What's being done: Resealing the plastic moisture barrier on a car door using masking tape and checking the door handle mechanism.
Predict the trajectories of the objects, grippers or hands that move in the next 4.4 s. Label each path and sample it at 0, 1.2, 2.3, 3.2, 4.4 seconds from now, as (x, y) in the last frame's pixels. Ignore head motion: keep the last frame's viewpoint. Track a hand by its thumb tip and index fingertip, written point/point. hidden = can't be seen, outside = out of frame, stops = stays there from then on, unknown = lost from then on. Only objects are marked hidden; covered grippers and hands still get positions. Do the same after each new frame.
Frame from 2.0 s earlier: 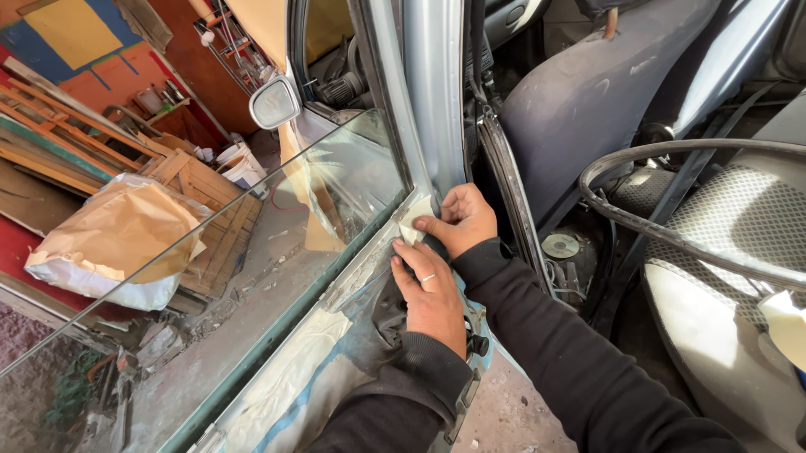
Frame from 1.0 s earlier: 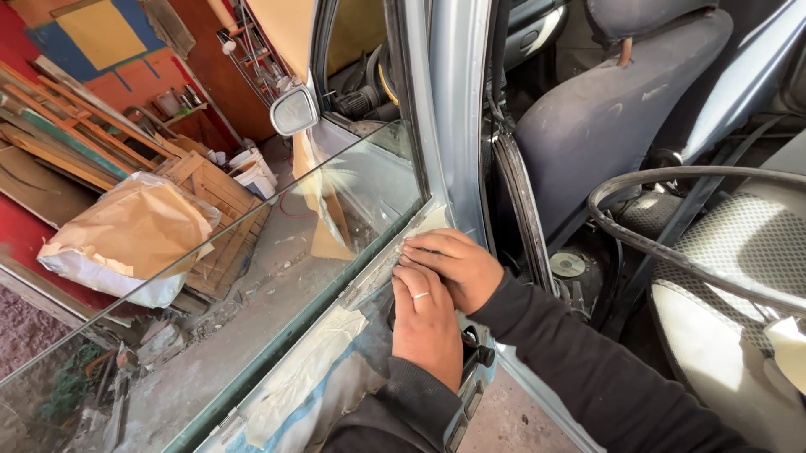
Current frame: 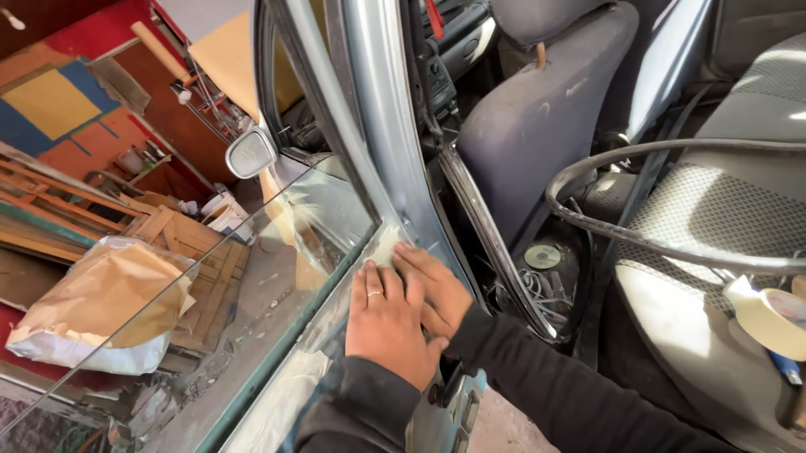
left hand: (436, 337)/(398, 268) (437, 318)/(399, 274) (424, 309)/(395, 272) (425, 301)/(403, 277) (434, 322)/(411, 253)
right hand: (406, 299)/(395, 260) (398, 230)/(396, 234) (394, 241)/(381, 215) (388, 233)/(410, 252) (497, 261)/(513, 250)

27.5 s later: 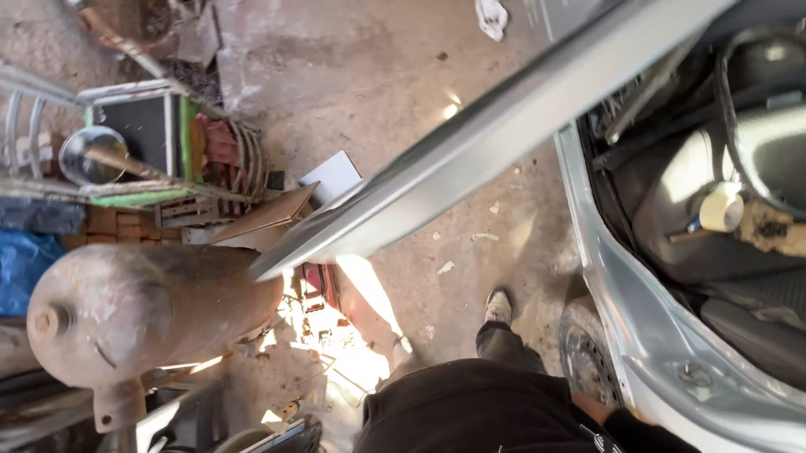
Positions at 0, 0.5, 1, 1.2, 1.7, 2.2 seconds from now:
crumpled white paper: hidden hidden (525, 392) (414, 353) (345, 377) (315, 389)
right hand: (559, 399)/(549, 395) (537, 400)/(525, 383) (530, 408)/(519, 403) (427, 389)/(430, 350) (361, 384)/(369, 374) (351, 385)/(347, 371)

